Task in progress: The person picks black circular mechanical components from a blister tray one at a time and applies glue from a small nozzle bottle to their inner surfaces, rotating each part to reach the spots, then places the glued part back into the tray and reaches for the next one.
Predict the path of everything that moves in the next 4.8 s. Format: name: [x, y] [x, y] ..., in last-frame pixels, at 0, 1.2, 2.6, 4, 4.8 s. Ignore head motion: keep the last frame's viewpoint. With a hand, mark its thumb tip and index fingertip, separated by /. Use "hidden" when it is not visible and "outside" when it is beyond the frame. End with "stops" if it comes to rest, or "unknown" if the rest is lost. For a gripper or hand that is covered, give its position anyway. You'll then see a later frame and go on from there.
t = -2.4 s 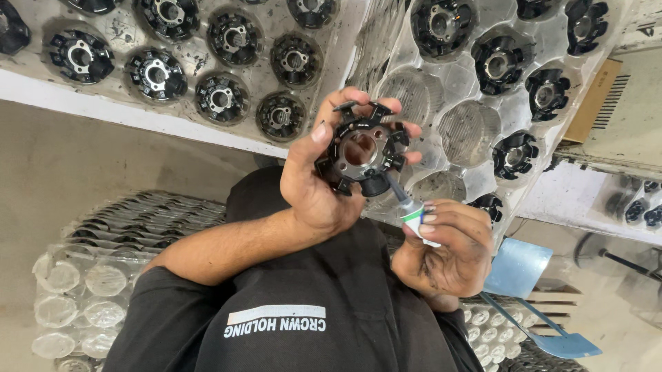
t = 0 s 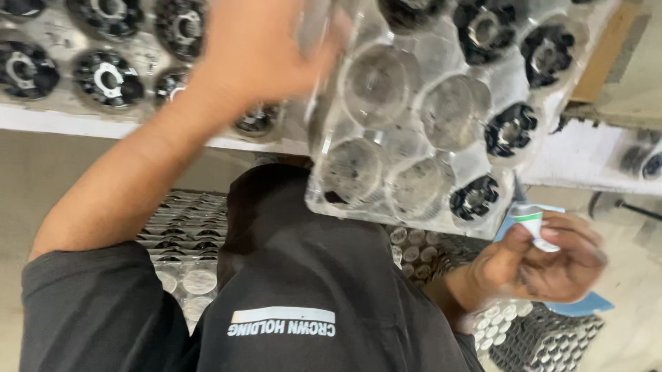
small glue tube with nozzle: [528, 218] [532, 206] [509, 244] [513, 230] [519, 217]
black stator ring: [475, 197] [558, 265] [566, 275] [492, 210] [160, 10]
left hand: [325, 31]/[317, 6] [516, 287]/[503, 240] [509, 248]/[519, 208] [429, 173]/[466, 147] outside
right hand: [524, 220]/[549, 235] [545, 221]/[543, 209] [515, 237]/[528, 253] [510, 226]/[530, 238] [521, 219]/[544, 225]

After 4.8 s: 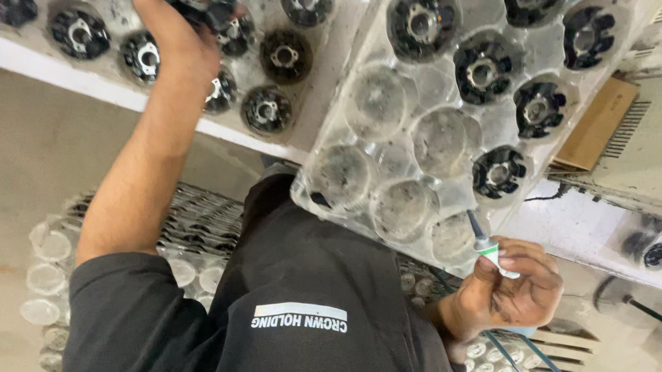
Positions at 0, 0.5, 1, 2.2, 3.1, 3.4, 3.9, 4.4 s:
small glue tube with nozzle: [487, 249] [411, 217] [425, 221] [532, 233] [435, 249] [418, 247] [409, 247] [421, 247]
black stator ring: [500, 173] [500, 173] [500, 173] [493, 245] [415, 197] [403, 199] [382, 192] [366, 178]
right hand: [486, 250]/[511, 263] [408, 213]/[428, 230] [421, 219]/[443, 234] [548, 251]/[548, 239] [430, 250]/[447, 261] [423, 243]/[435, 258] [414, 242]/[427, 258] [418, 252]/[439, 260]

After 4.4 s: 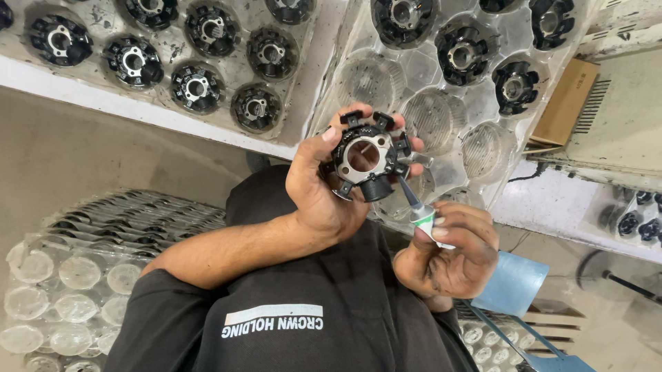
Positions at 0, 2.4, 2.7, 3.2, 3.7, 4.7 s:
small glue tube with nozzle: [422, 216] [347, 176] [342, 196] [366, 213] [363, 195] [552, 212]
black stator ring: [364, 156] hidden outside hidden hidden hidden
clear blister tray full of stators: [155, 41] [155, 41] [157, 22] [134, 8] outside [227, 52]
partly filled clear blister tray: [455, 77] [455, 77] [455, 77] [455, 77] [455, 77] [435, 96]
right hand: [419, 221]/[439, 227] [344, 177]/[363, 184] [337, 195]/[356, 204] [361, 214]/[378, 228] [358, 198]/[378, 209] [536, 214]/[558, 205]

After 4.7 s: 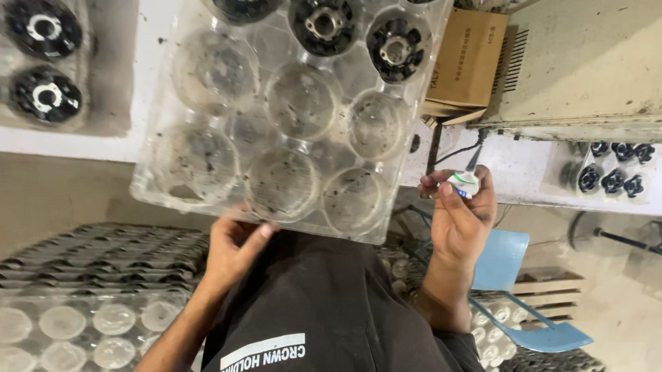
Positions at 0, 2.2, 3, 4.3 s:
small glue tube with nozzle: [464, 181] hidden [620, 325] outside
black stator ring: [398, 46] [356, 176] [536, 309] [639, 239]
black stator ring: hidden [428, 168] [530, 314] [644, 255]
partly filled clear blister tray: [305, 72] [318, 86] [541, 241] [661, 216]
left hand: [272, 228]/[271, 218] [47, 123]/[56, 84] [506, 215]/[523, 201] [646, 185]/[658, 172]

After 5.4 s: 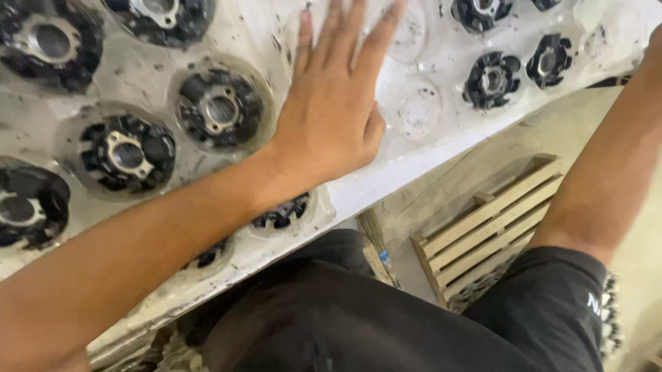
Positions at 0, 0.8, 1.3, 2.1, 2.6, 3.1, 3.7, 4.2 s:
small glue tube with nozzle: hidden [526, 195] [345, 283] [296, 332] [298, 331] [295, 335] [291, 324] [296, 327]
black stator ring: [491, 80] [492, 121] outside outside outside outside [209, 341] [219, 333]
partly filled clear blister tray: [486, 46] [440, 47] stops
left hand: [368, 111]/[390, 12] [496, 153]/[487, 115] [178, 348]/[196, 257] outside/[226, 361] outside/[212, 339] [152, 329]/[190, 304] [177, 300]/[209, 281] [184, 291]/[222, 269]

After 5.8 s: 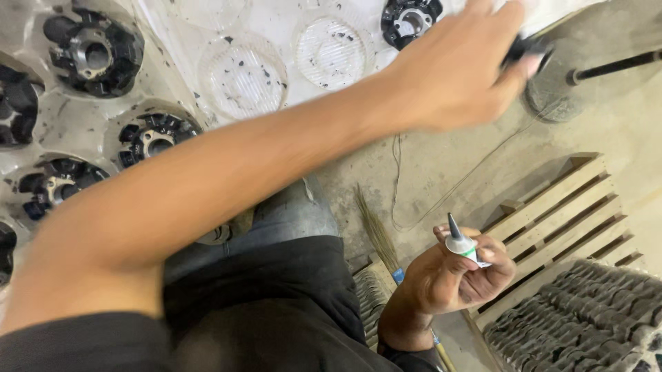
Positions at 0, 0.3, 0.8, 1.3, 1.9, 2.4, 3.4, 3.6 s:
small glue tube with nozzle: [461, 246] [419, 238] [262, 290] [244, 316] [252, 311] [245, 311] [254, 296] [259, 292]
black stator ring: hidden [228, 301] outside outside outside outside [63, 335] [47, 342]
right hand: [466, 254]/[483, 250] [414, 245]/[438, 247] [265, 302]/[285, 295] [244, 316]/[260, 320] [251, 310]/[266, 314] [243, 311]/[264, 311] [250, 295]/[273, 296] [261, 297]/[286, 295]

